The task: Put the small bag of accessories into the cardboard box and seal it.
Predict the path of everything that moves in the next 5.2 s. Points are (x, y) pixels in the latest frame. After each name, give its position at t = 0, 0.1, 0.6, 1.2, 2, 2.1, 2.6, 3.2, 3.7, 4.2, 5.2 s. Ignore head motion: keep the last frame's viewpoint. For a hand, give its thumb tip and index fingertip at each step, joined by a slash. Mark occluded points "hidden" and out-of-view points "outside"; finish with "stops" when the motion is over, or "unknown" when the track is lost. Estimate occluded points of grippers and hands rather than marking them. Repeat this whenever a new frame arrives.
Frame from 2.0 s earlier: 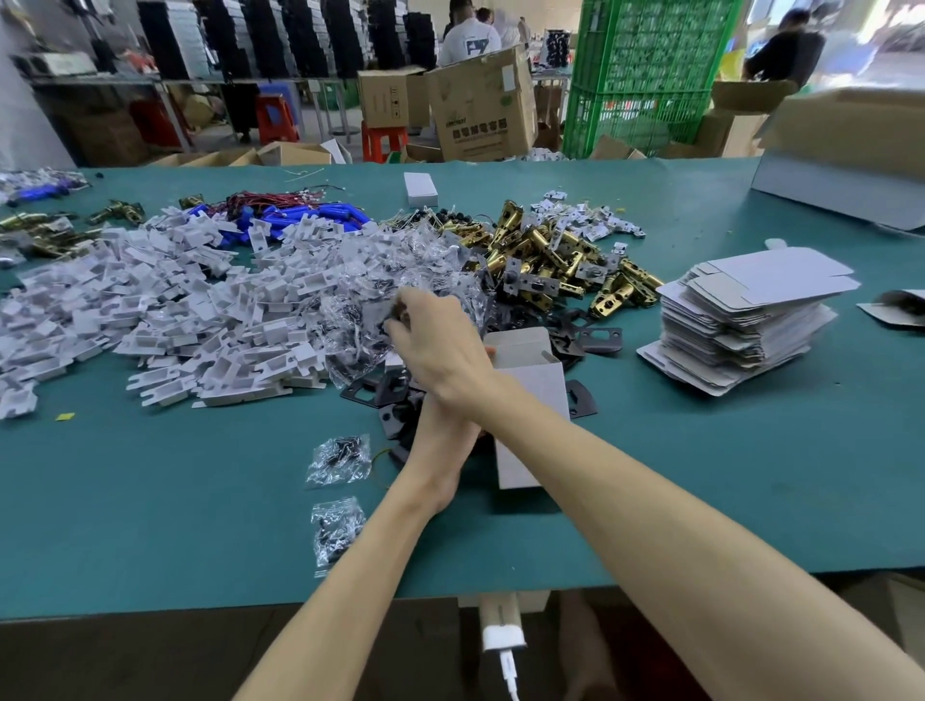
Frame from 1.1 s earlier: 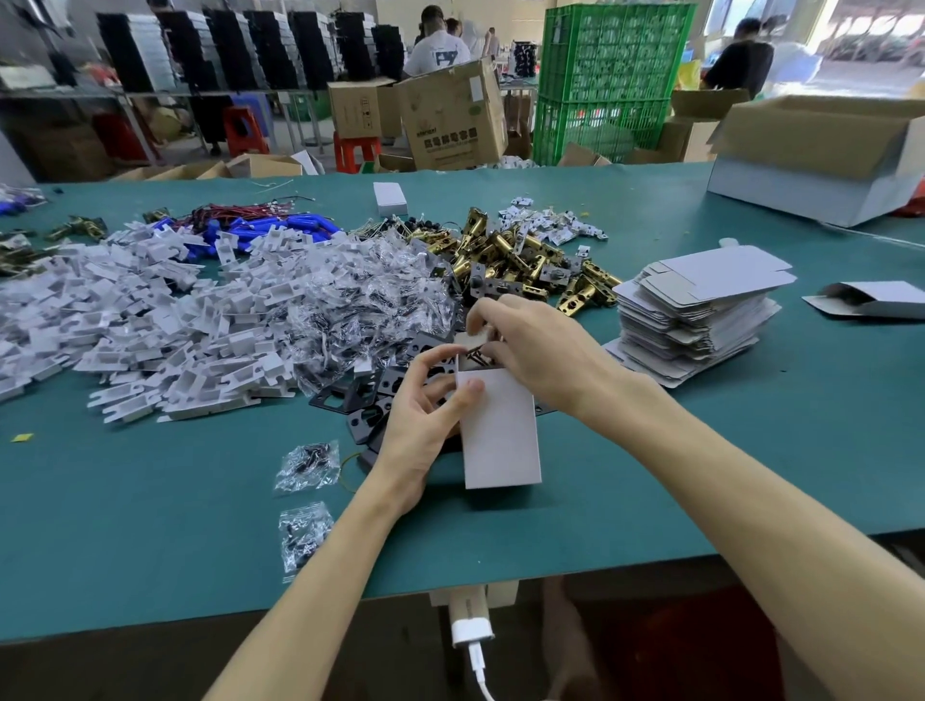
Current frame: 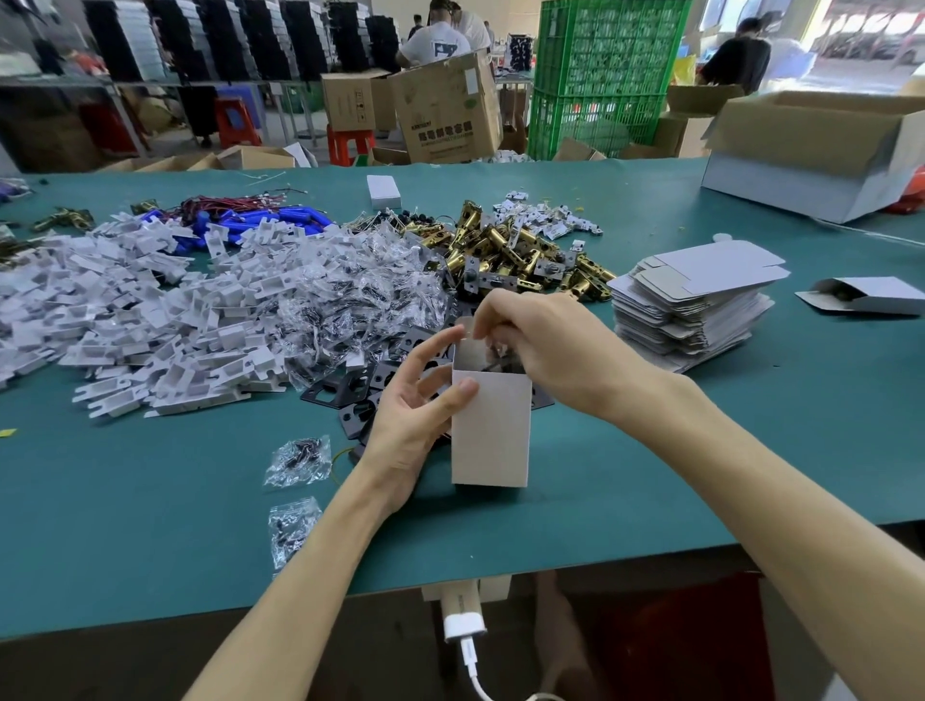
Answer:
small white cardboard box: (491, 422) (493, 427) (499, 436) (503, 422) (518, 446) (519, 448) (520, 456) (525, 469) (527, 464) (524, 466) (535, 455)
left hand: (478, 381)/(465, 331) (482, 386)/(468, 331) (482, 403)/(474, 333) (481, 391)/(483, 340) (488, 403)/(497, 388) (488, 404)/(500, 388) (488, 399)/(478, 340) (488, 400)/(490, 395) (485, 400)/(487, 406) (474, 400)/(485, 403) (491, 403)/(499, 388)
right hand: (511, 330)/(478, 332) (509, 336)/(476, 336) (490, 368)/(465, 380) (508, 395)/(508, 356) (520, 389)/(510, 397) (519, 389)/(507, 397) (518, 391)/(536, 361) (503, 407)/(507, 397) (500, 413)/(506, 397) (509, 403)/(505, 396) (519, 390)/(522, 391)

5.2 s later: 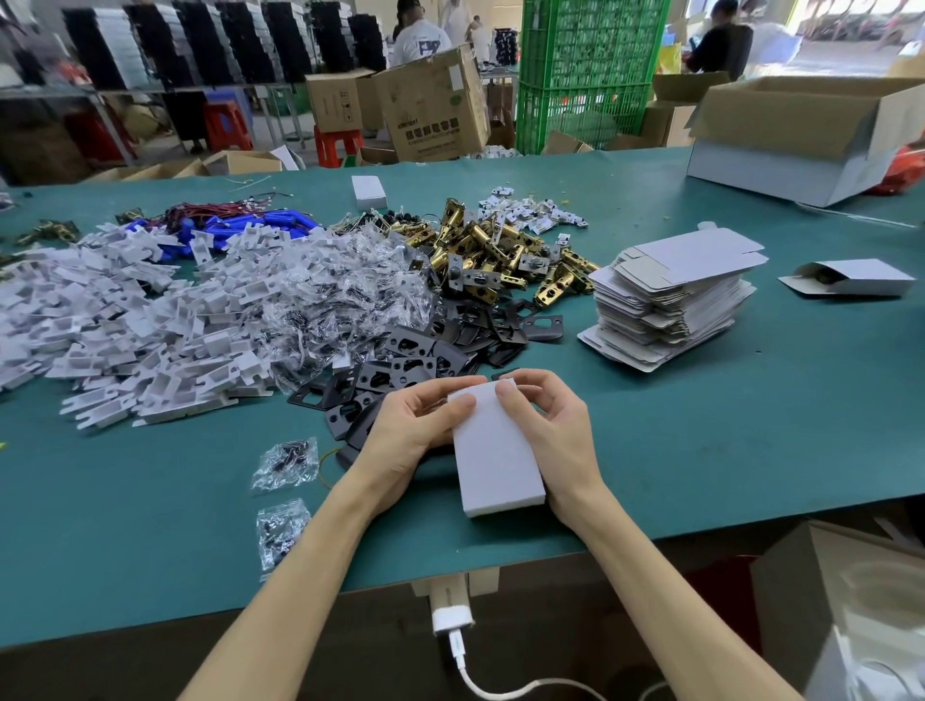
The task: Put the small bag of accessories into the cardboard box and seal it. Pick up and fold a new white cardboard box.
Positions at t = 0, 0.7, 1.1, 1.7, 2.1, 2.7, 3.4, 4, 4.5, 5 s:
small white cardboard box: (496, 448) (496, 451) (513, 468) (742, 440) stops
small white cardboard box: (691, 253) (691, 253) (691, 253) (691, 253) (691, 253) (703, 253) (620, 252) (478, 392) (477, 397) (472, 383)
left hand: (473, 399)/(481, 384) (473, 398)/(486, 386) (469, 395)/(488, 393) (472, 430)/(484, 412) (457, 422)/(467, 397) (460, 424)/(468, 402) (462, 416)/(468, 394) (476, 413)/(446, 339) (512, 428)/(448, 351) (499, 416)/(429, 347)
right hand: (501, 385)/(505, 386) (503, 386)/(507, 394) (506, 385)/(507, 392) (495, 431)/(492, 385) (562, 428)/(588, 374) (616, 291)/(634, 266) (628, 253)/(612, 231) (530, 381)/(527, 369) (530, 379)/(523, 376) (507, 399)/(500, 395)

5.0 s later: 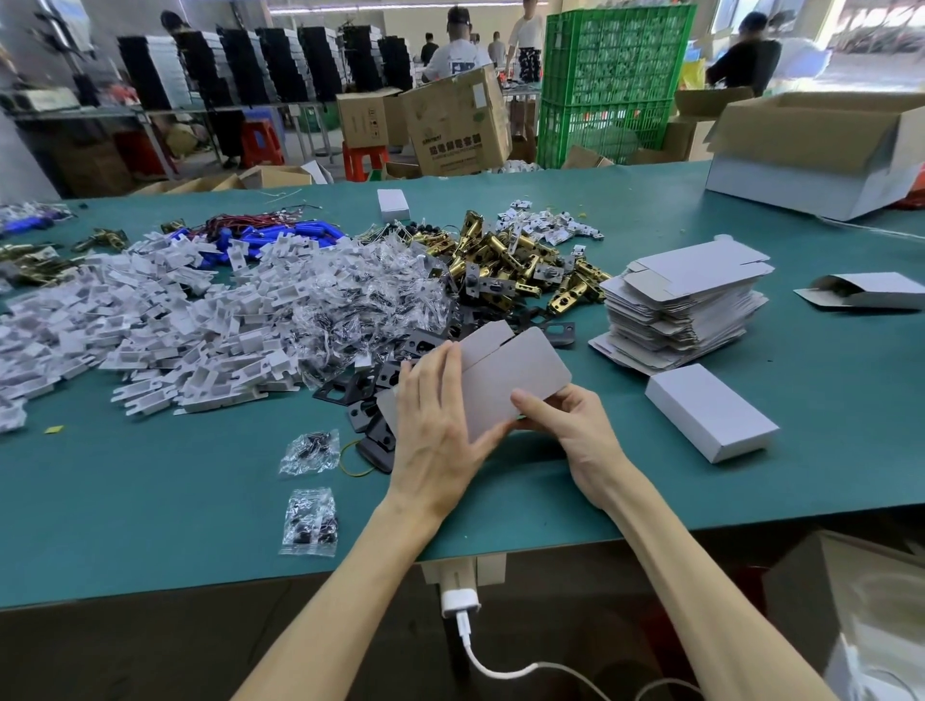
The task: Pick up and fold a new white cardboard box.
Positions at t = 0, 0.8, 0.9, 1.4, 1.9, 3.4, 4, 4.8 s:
small white cardboard box: (484, 382) (517, 359) (512, 358) (508, 362) (512, 369) (553, 371) (511, 406) (490, 420)
left hand: (509, 413)/(445, 347) (451, 378)/(432, 359) (452, 378)/(425, 354) (454, 376)/(451, 363) (452, 372)/(463, 388) (407, 352)/(434, 381) (507, 400)/(505, 381) (485, 396)/(484, 398)
right hand: (516, 396)/(510, 393) (549, 379)/(548, 374) (545, 381)/(543, 376) (537, 381)/(540, 366) (526, 390)/(526, 366) (579, 351)/(544, 370) (515, 365)/(497, 397) (507, 392)/(498, 408)

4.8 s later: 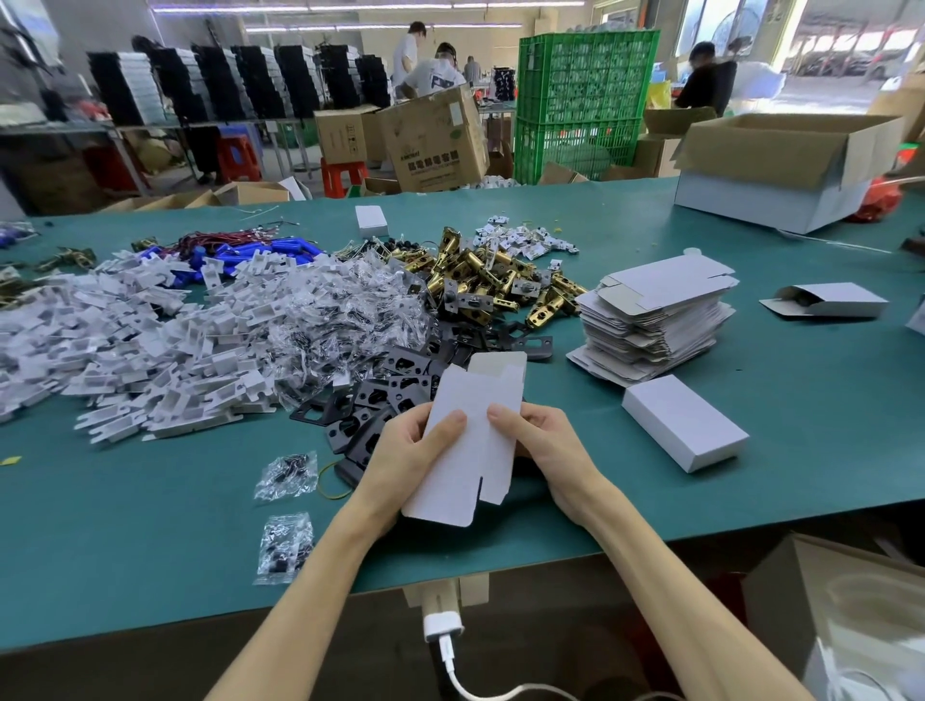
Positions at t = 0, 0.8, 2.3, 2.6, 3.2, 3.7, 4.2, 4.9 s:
small white cardboard box: (468, 438) (455, 433) (477, 477) (483, 480) (458, 411) (503, 387) stops
left hand: (464, 414)/(464, 415) (432, 403)/(443, 415) (447, 412)/(464, 409) (450, 412)/(455, 373) (396, 393)/(389, 413) (414, 389)/(431, 398) (462, 418)/(448, 382) (421, 395)/(447, 387)
right hand: (486, 408)/(478, 425) (484, 414)/(483, 425) (490, 413)/(482, 411) (491, 410)/(492, 392) (441, 472)/(446, 427) (496, 404)/(493, 388) (500, 403)/(508, 386) (498, 403)/(499, 389)

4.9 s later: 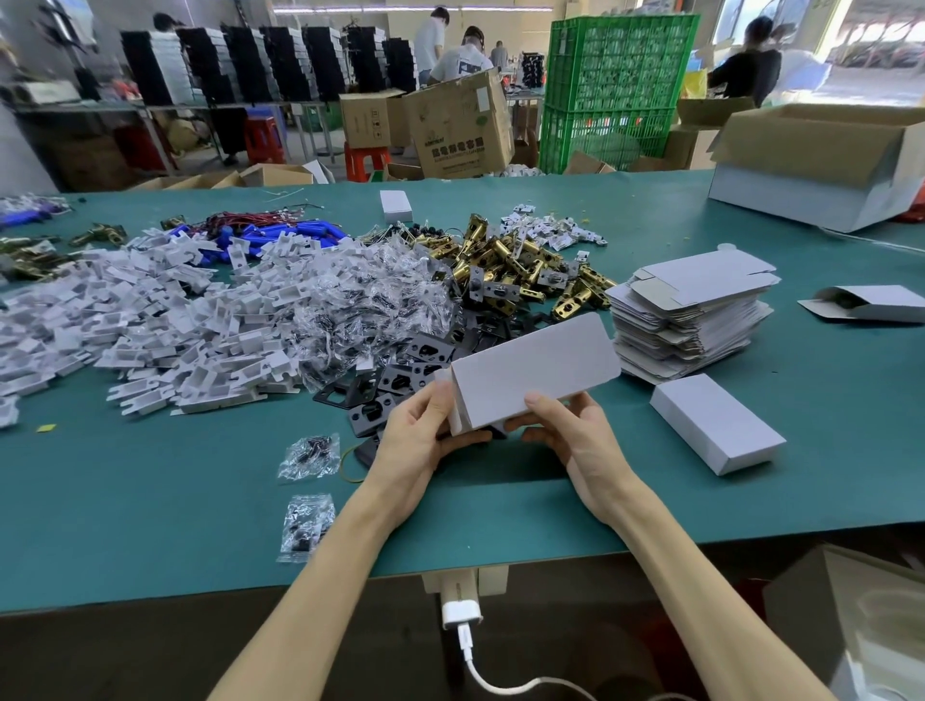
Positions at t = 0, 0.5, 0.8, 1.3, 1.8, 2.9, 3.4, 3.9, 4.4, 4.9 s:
small white cardboard box: (530, 371) (523, 374) (516, 381) (520, 377) (520, 377) (528, 375) (510, 382) (508, 386) (505, 391) (485, 374)
left hand: (447, 383)/(473, 376) (442, 384)/(474, 384) (440, 389)/(470, 390) (439, 389)/(464, 390) (452, 402)/(464, 378) (450, 399)/(452, 383) (430, 387)/(432, 398) (447, 395)/(442, 375) (449, 400)/(443, 368) (423, 383)/(424, 362)
right hand: (526, 394)/(526, 381) (515, 403)/(512, 392) (505, 414)/(503, 412) (508, 407)/(503, 416) (505, 409)/(505, 412) (554, 377)/(537, 376) (536, 387)/(515, 392) (526, 399)/(513, 399) (517, 401)/(505, 392) (475, 430)/(513, 355)

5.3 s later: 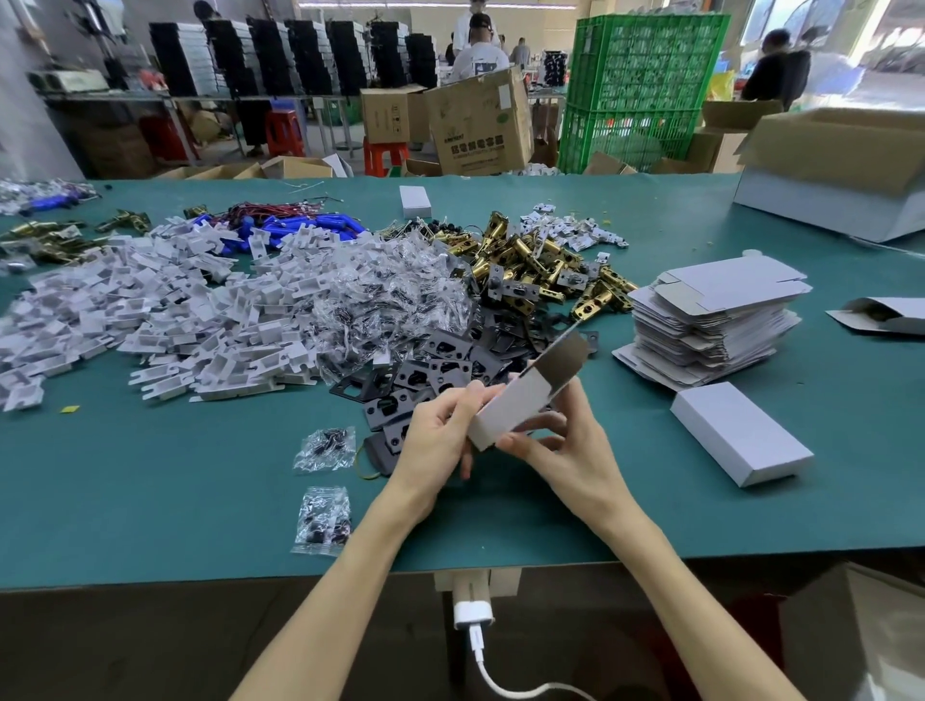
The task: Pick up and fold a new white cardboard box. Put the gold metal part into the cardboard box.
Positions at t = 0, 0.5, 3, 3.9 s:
small white cardboard box: (523, 396) (515, 398) (509, 418) (507, 398)
right hand: (494, 435)/(525, 379) (525, 397)/(520, 395) (391, 290)/(386, 258) (531, 292)/(527, 293)

